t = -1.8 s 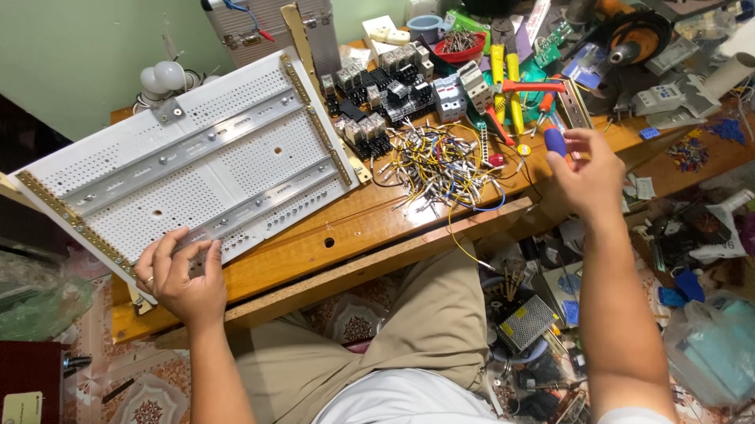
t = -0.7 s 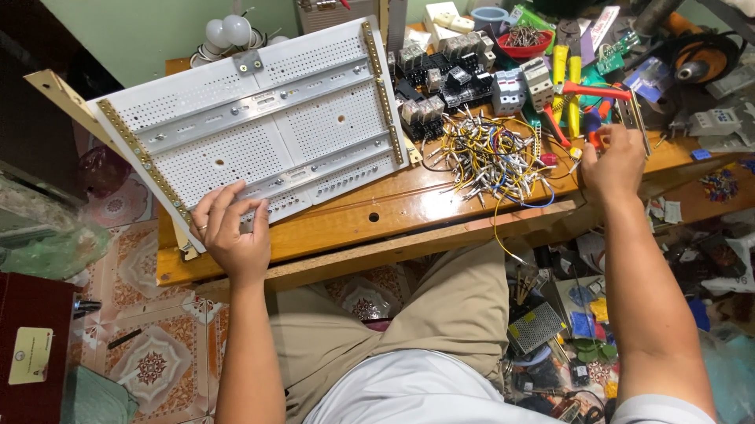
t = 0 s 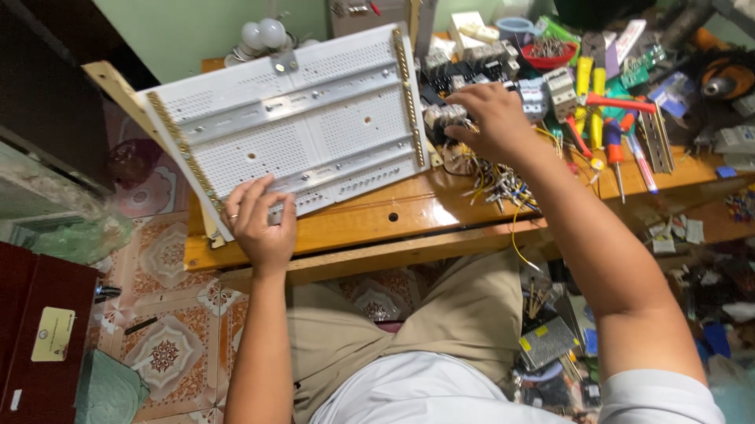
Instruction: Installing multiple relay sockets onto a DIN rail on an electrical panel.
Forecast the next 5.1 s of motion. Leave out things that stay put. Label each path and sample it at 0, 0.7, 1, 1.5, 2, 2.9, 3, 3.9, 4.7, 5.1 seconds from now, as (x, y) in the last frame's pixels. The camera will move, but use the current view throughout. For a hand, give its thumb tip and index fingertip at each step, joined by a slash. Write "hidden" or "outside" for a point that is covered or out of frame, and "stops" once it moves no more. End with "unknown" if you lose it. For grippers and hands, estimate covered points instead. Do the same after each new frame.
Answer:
clear relay on black socket: (454, 118) (451, 93) (447, 47) (187, 116) (188, 127) stops
clear relay on black socket: hidden hidden hidden hidden hidden hidden hidden (455, 104) (373, 118) (228, 194)
left hand: (289, 189)/(284, 196) (293, 190)/(289, 197) (276, 188)/(269, 184) (186, 160)/(151, 153) (208, 160)/(184, 156) (208, 165)/(184, 156) (209, 165)/(185, 157) (210, 170)/(193, 160) (193, 171)/(187, 154) (173, 167)/(185, 151)
right hand: (449, 131)/(447, 100) (453, 99)/(449, 87) (451, 57)/(459, 36) (197, 125)/(180, 94) (196, 135)/(171, 104) (207, 145)/(191, 104) (212, 144)/(189, 104) (460, 121)/(444, 95) (382, 127)/(392, 101) (235, 205)/(218, 179)

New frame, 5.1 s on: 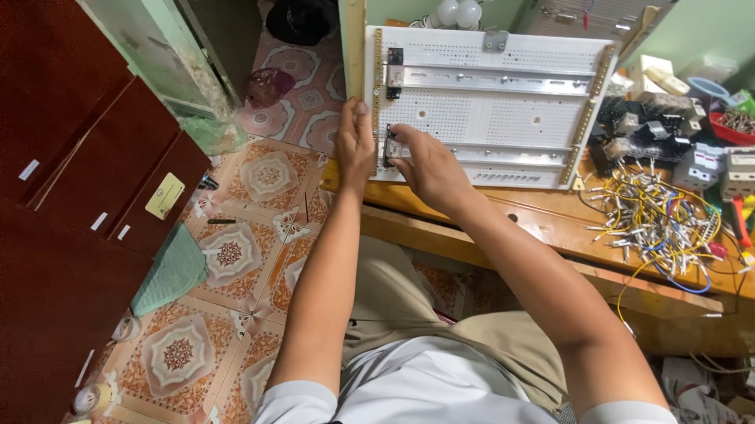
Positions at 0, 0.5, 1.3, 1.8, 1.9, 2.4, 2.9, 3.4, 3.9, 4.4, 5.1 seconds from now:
left hand: (362, 105)/(365, 97) (366, 104)/(366, 97) (390, 113)/(370, 103) (387, 113)/(369, 103) stops
right hand: (394, 158)/(396, 130) (396, 162)/(390, 136) (388, 168)/(391, 131) (398, 171)/(391, 138) (401, 171)/(393, 138) (400, 174)/(394, 143) (405, 109)/(422, 41) (401, 96)/(408, 47) (401, 94)/(408, 47) (400, 95)/(405, 46) (390, 109)/(404, 49)

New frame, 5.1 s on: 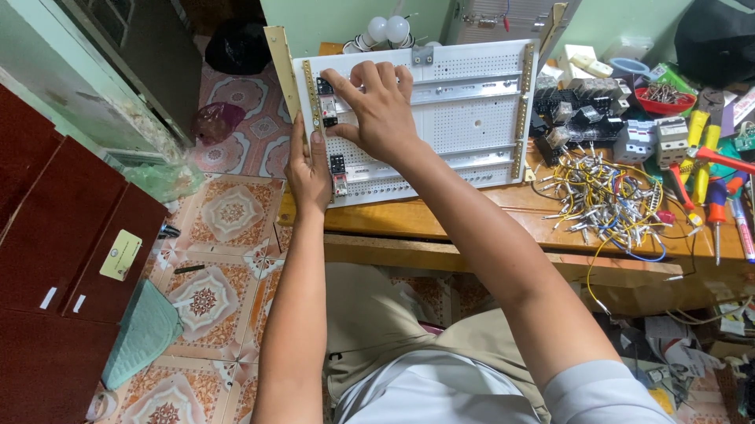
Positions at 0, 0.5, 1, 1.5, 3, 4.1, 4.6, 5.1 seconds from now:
clear relay on black socket: (553, 140) (553, 140) (553, 140) (551, 143) (361, 86) (505, 218) (489, 216) (489, 216)
left hand: (316, 137)/(300, 112) (313, 137)/(300, 115) (311, 139)/(299, 116) (312, 141)/(300, 121) (310, 134)/(291, 112) (314, 136)/(300, 112) (315, 133)/(298, 109) (301, 136)/(291, 112)
right hand: (325, 132)/(325, 73) (325, 127)/(326, 70) (561, 99)/(556, 87) (555, 149)/(557, 129) (372, 95)/(373, 61) (517, 224)/(509, 195) (415, 168)/(409, 137) (333, 119)/(330, 68)

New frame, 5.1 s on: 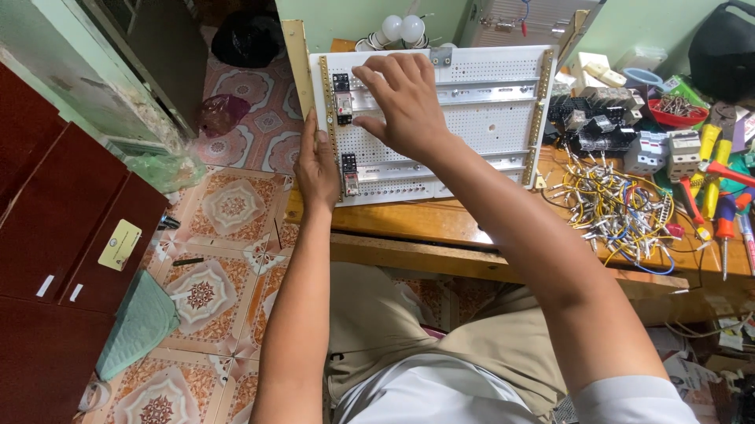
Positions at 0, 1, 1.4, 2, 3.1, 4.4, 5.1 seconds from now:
clear relay on black socket: (514, 229) (514, 229) (514, 229) (514, 229) (514, 229) (426, 149) (355, 85)
left hand: (321, 136)/(312, 111) (320, 137)/(316, 110) (321, 138)/(315, 110) (324, 138)/(314, 111) (324, 134)/(318, 108) (340, 134)/(318, 110) (338, 136)/(315, 110)
right hand: (355, 121)/(357, 69) (349, 116)/(352, 83) (351, 115)/(349, 88) (361, 133)/(362, 107) (357, 192)/(359, 158) (426, 152)/(419, 125) (360, 96)/(350, 68)

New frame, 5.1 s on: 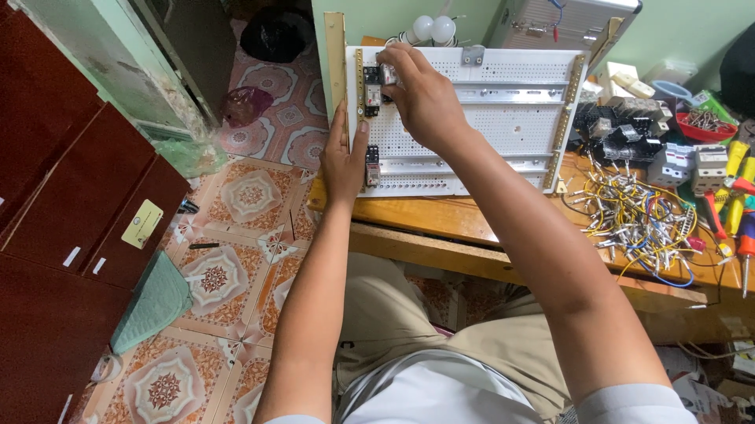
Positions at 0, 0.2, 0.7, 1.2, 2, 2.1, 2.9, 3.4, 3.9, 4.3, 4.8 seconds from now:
clear relay on black socket: (387, 78) (388, 83) (388, 91) (388, 97) (378, 95) stops
clear relay on black socket: (599, 128) (599, 128) (599, 128) (599, 128) (597, 134) (594, 130) (583, 133) (507, 141) (380, 158) (378, 166) (377, 168)
right hand: (390, 89)/(382, 61) (387, 98)/(385, 57) (385, 112)/(388, 62) (388, 114)/(391, 73) (608, 132)/(614, 116) (599, 139)/(600, 115) (590, 135)/(592, 128) (508, 146)/(519, 126) (379, 169)/(375, 149) (378, 181)/(373, 156) (387, 182)/(374, 154)

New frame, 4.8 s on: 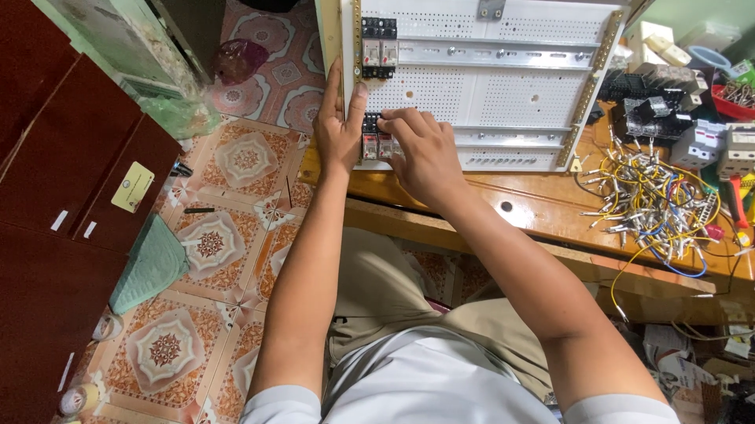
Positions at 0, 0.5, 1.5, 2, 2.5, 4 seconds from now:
small black terminal block: hidden hidden (682, 121) (682, 121) (660, 120) (407, 52)
left hand: (362, 93)/(338, 60) (362, 94)/(337, 63) (365, 94)/(348, 66) (357, 103)/(350, 71) (368, 98)/(358, 72) (369, 98)/(342, 64)
right hand: (396, 156)/(383, 124) (396, 161)/(385, 125) (440, 172)/(456, 125) outside (678, 138)/(667, 102) (410, 60)/(410, 36)

